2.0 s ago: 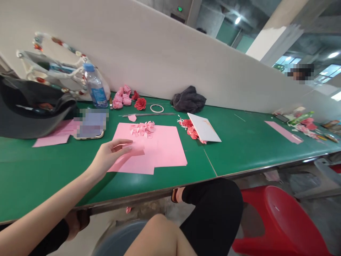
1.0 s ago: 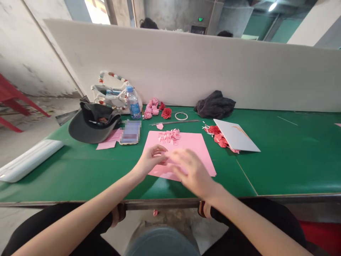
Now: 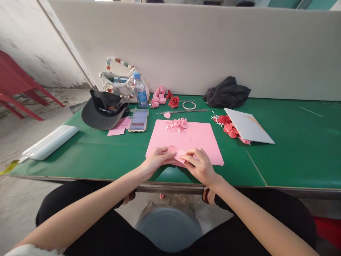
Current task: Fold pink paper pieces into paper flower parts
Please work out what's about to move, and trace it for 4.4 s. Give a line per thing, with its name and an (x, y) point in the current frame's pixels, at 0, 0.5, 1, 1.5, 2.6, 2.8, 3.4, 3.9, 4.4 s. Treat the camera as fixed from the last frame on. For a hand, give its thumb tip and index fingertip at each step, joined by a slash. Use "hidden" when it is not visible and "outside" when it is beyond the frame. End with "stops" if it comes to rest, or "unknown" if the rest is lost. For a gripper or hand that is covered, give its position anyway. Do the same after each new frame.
small pink paper square: (176, 154) (176, 153) (178, 150) (182, 158) (180, 163) (180, 163) (181, 164) (181, 163) (180, 166)
left hand: (179, 153)/(179, 152) (179, 154)/(179, 153) (180, 156)/(178, 152) (181, 158)/(179, 156) (182, 161)/(182, 165) (183, 161)/(183, 165) (182, 162)/(182, 164) (183, 163)/(181, 164) (184, 166)/(181, 168)
right hand: (186, 159)/(179, 158) (183, 156)/(183, 156) (181, 158)/(184, 160) (182, 156)/(183, 154) (180, 157)/(179, 159) (180, 158)/(180, 160) (181, 157)/(182, 159) (181, 156)/(181, 159) (179, 160)/(180, 164)

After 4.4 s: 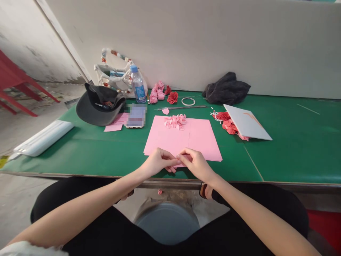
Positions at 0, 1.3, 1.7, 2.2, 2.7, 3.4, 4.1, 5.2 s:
small pink paper square: (178, 163) (176, 157) (178, 155) (176, 159) (177, 159) (177, 158) (177, 155) (176, 152)
left hand: (182, 162)/(180, 165) (179, 153)/(179, 154) (178, 152)/(178, 154) (179, 153)/(179, 157) (179, 154)/(179, 158) (178, 153)/(179, 155) (178, 152)/(175, 152) (179, 158)/(176, 147)
right hand: (177, 156)/(178, 160) (183, 158)/(179, 161) (180, 156)/(179, 153) (178, 159)/(178, 158) (178, 159)/(179, 160) (181, 160)/(177, 155) (180, 159)/(179, 160) (179, 156)/(180, 149)

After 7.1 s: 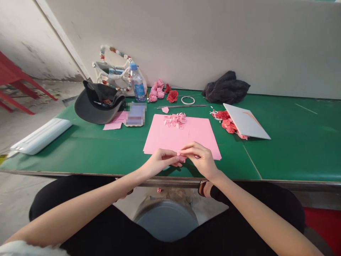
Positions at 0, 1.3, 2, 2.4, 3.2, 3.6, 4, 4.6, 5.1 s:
small pink paper square: (181, 156) (180, 161) (181, 159) (179, 157) (179, 155) (179, 136) (179, 132) stops
stack of small pink paper squares: (116, 121) (116, 121) (116, 121) (116, 121) (116, 121) (116, 121) (112, 123) (108, 125) (121, 119)
left hand: (183, 159)/(186, 159) (183, 159)/(183, 163) (181, 157)/(181, 161) (180, 153)/(177, 158) (180, 154)/(175, 155) (168, 138)/(169, 137) (125, 116)/(130, 111) (121, 123)/(126, 115) (123, 119)/(125, 116)
right hand: (185, 153)/(179, 154) (180, 156)/(179, 156) (178, 156)/(184, 160) (179, 155)/(180, 158) (181, 153)/(181, 151) (186, 146)/(183, 137) (186, 147)/(183, 139) (184, 150)/(181, 145) (186, 149)/(182, 144)

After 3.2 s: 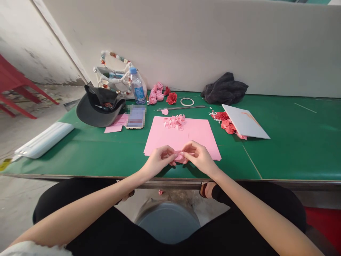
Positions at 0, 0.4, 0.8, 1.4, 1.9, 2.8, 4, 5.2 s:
small pink paper square: (180, 156) (179, 137) (179, 132) stops
stack of small pink paper squares: (117, 124) (117, 124) (113, 126) (110, 128) (122, 122) (106, 135) (110, 146) (113, 145)
left hand: (180, 155)/(175, 157) (168, 140)/(169, 139) (126, 119)/(131, 114) (122, 126)/(127, 118) (124, 122)/(126, 119) unknown
right hand: (181, 154)/(181, 152) (186, 147)/(183, 138) (186, 148)/(183, 140) (184, 151)/(181, 146) (186, 150)/(181, 145) (115, 132)/(119, 120) (113, 152)/(119, 137) (111, 158)/(114, 137)

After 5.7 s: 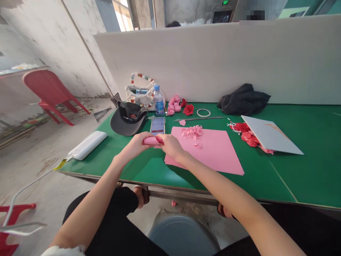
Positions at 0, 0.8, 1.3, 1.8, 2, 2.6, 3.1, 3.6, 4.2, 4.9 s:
stack of small pink paper squares: (152, 142) (189, 154) (192, 155) stops
small pink paper square: hidden hidden hidden (198, 156) (197, 156) (196, 161) (197, 163) (197, 163) (196, 163) (197, 159)
left hand: (157, 145)/(155, 142) (185, 163)/(190, 141) (189, 169)/(193, 151) (198, 158)/(194, 160) (195, 150)/(193, 159) (200, 167)/(197, 168) (200, 165)/(199, 165) (199, 166)/(199, 165) (200, 166)/(199, 166) (199, 158)/(196, 159)
right hand: (159, 143)/(155, 143) (198, 165)/(195, 139) (213, 152)/(212, 154) (198, 159)/(200, 156) (200, 158)/(202, 155) (196, 161)/(195, 159) (197, 160)/(197, 159) (197, 161)/(198, 161) (196, 162)/(197, 163) (200, 157)/(201, 156)

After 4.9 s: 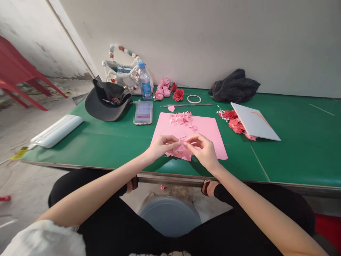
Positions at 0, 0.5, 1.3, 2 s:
small pink paper square: (182, 146) (180, 145) (181, 148) (178, 153)
right hand: (185, 143)/(186, 143) (185, 148)/(181, 147) (182, 147)/(183, 149) (184, 153)/(179, 151)

